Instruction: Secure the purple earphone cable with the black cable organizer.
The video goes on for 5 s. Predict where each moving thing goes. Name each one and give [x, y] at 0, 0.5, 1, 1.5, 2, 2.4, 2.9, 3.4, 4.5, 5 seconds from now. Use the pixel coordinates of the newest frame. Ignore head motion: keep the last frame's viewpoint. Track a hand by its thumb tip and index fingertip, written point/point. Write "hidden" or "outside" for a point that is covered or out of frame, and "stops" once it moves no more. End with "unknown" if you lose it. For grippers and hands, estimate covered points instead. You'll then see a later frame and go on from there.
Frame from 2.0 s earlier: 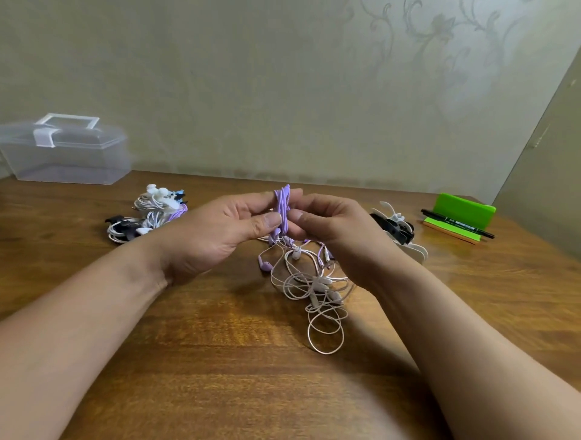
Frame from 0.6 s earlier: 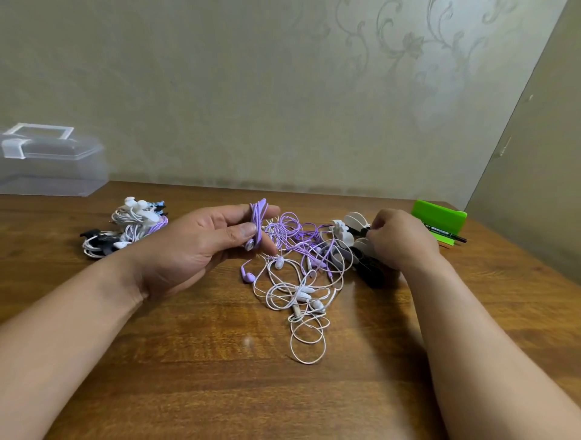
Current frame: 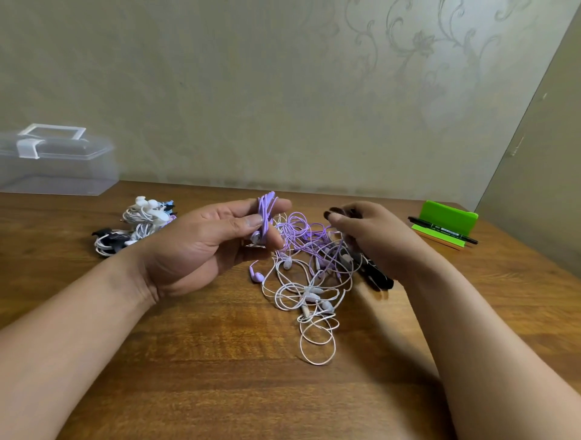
purple earphones: [264, 216] [244, 198] [258, 210] [259, 210] [253, 206] [248, 203] [242, 203] [248, 218] [262, 220] [269, 234]
black cable organizer: [340, 214] [282, 230] [275, 235] [267, 232] [282, 222] [273, 223] [270, 217] [271, 230] [293, 217] [284, 217]
left hand: [260, 220]/[289, 211] [241, 185]/[248, 205] [254, 205]/[252, 227] [256, 211]/[246, 234] [270, 224]/[271, 228] [265, 236]/[266, 221] [262, 230]/[252, 221] [255, 235]/[284, 236] [268, 215]/[273, 223] [264, 221]/[282, 222]
right hand: [329, 216]/[335, 225] [275, 222]/[273, 222] [267, 222]/[275, 221] [266, 226]/[262, 215] [288, 202]/[277, 207] [288, 210]/[284, 208] [265, 238]/[266, 215] [266, 248]/[274, 226] [277, 222]/[286, 218] [283, 224]/[280, 215]

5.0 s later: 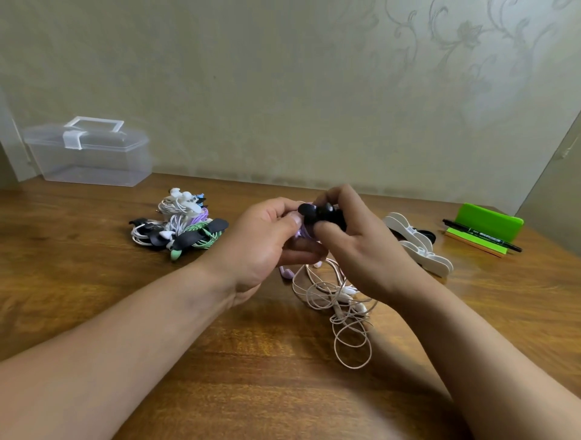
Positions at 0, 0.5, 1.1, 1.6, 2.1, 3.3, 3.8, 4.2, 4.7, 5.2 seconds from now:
purple earphones: [303, 230] [310, 227] [304, 241] [307, 236] [299, 225] [294, 233] [297, 234] [306, 248] [287, 241] [287, 221]
black cable organizer: [320, 214] [319, 212] [325, 220] [317, 216] [306, 213] [294, 238] [306, 239] [316, 248] [301, 229] [291, 213]
left hand: [299, 217]/[317, 219] [296, 219]/[325, 216] [313, 210]/[298, 226] [306, 212]/[318, 233] [296, 208]/[307, 223] [301, 250]/[303, 239] [304, 250]/[308, 242] [312, 248]/[323, 241] [292, 225]/[303, 234] [261, 215]/[281, 217]
right hand: [319, 221]/[316, 211] [325, 217]/[327, 205] [316, 226]/[320, 213] [336, 219]/[321, 200] [319, 230]/[320, 231] [309, 246]/[312, 244] [317, 225]/[321, 232] [315, 230]/[327, 234] [304, 236]/[306, 225] [307, 225]/[304, 215]

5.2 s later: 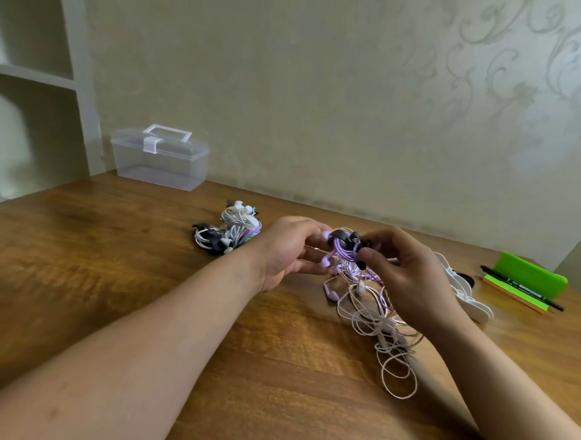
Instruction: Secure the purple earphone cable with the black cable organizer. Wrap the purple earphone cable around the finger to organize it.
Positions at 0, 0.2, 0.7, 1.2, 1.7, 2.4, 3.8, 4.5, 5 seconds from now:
purple earphones: [341, 248] [330, 234] [323, 233] [333, 240] [304, 222] [304, 245] hidden [245, 247] [245, 247]
black cable organizer: [346, 240] [337, 231] [329, 226] [334, 228] [310, 217] [308, 236] hidden [243, 236] [243, 236]
purple earphones: hidden hidden hidden hidden hidden hidden [354, 265] [361, 260] [440, 216]
left hand: [318, 238]/[334, 242] [296, 221]/[310, 223] [311, 233]/[311, 231] [329, 255]/[325, 251] [314, 228]/[309, 229] [297, 220]/[303, 238] [259, 177]/[270, 182] [338, 266]/[343, 258] [344, 235]/[348, 230]
right hand: [360, 254]/[360, 245] [352, 243]/[352, 233] [338, 237]/[341, 233] [345, 236]/[347, 234] [319, 228]/[323, 221] [317, 245]/[320, 240] [366, 232]/[364, 224] [358, 267]/[369, 276] [440, 200]/[431, 207]

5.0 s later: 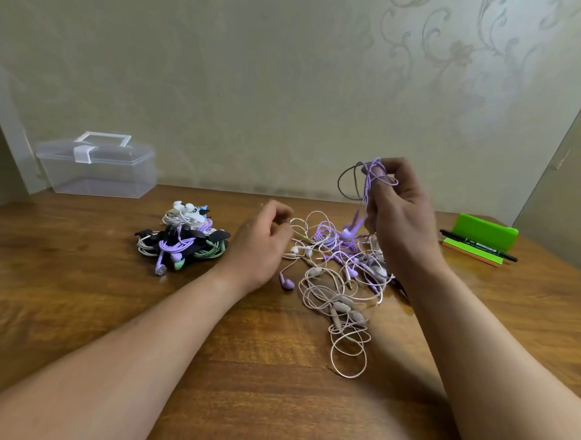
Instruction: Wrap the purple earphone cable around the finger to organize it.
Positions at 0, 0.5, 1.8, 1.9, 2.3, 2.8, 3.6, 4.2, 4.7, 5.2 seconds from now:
purple earphones: [373, 186] [289, 212] [248, 202] [244, 199] [267, 209] [268, 211] [263, 210] [287, 214] [299, 218] [301, 220]
left hand: [290, 220]/[295, 215] [305, 200]/[313, 214] [250, 190]/[237, 203] [240, 189]/[231, 206] [265, 199]/[261, 209] [271, 204]/[266, 213] [282, 199]/[276, 219] [285, 196]/[285, 208] [302, 203]/[294, 216] [285, 230]/[284, 192]
right hand: [375, 171]/[367, 178] [304, 221]/[303, 209] [374, 193]/[369, 174] [382, 203]/[373, 194] [389, 199]/[374, 193] [388, 184]/[368, 185] [346, 261]/[324, 266] [388, 175]/[415, 203] [308, 225]/[314, 234] [357, 176]/[378, 199]

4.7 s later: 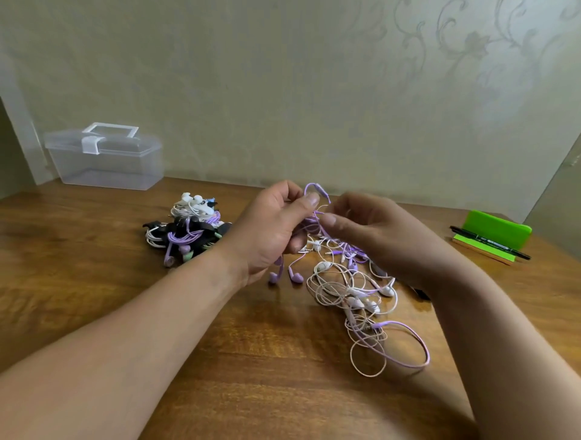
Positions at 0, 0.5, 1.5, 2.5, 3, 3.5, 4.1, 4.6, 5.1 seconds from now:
purple earphones: [312, 210] [314, 212] [290, 232] [311, 201] [340, 207] [347, 170] [377, 195] [408, 331] [412, 339]
left hand: [314, 196]/[306, 209] [296, 222]/[295, 185] [314, 211]/[307, 228] [298, 168]/[289, 197] [270, 179]/[272, 211] [310, 178]/[309, 176] [293, 176]/[279, 207] [337, 234]/[321, 255] [328, 238]/[335, 259]
right hand: [322, 217]/[326, 227] [374, 167]/[395, 191] [319, 206]/[316, 226] [415, 155]/[424, 171] [368, 200]/[372, 219] [365, 165]/[373, 196] [428, 200]/[431, 239] [343, 216]/[362, 246] [327, 220]/[325, 253]

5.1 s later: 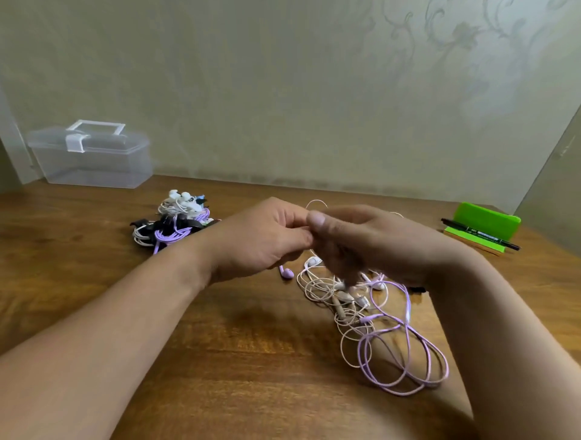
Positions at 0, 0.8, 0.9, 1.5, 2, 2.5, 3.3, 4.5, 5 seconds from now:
purple earphones: [399, 331] [403, 330] [405, 333] [297, 212] [299, 201] [322, 246] [300, 196] [277, 180] [292, 193]
left hand: [315, 232]/[323, 253] [309, 233]/[309, 246] [314, 245]/[318, 255] [303, 203]/[316, 179] [301, 215]/[309, 176] [314, 259]/[337, 242] [297, 209]/[310, 174] [281, 178]/[283, 151] [297, 204]/[301, 172]
right hand: [313, 214]/[313, 248] [324, 219]/[329, 229] [321, 217]/[323, 226] [317, 210]/[306, 213] [310, 221]/[314, 234] [332, 205]/[330, 198] [301, 232]/[304, 242] [292, 224]/[280, 233] [297, 226]/[302, 236]

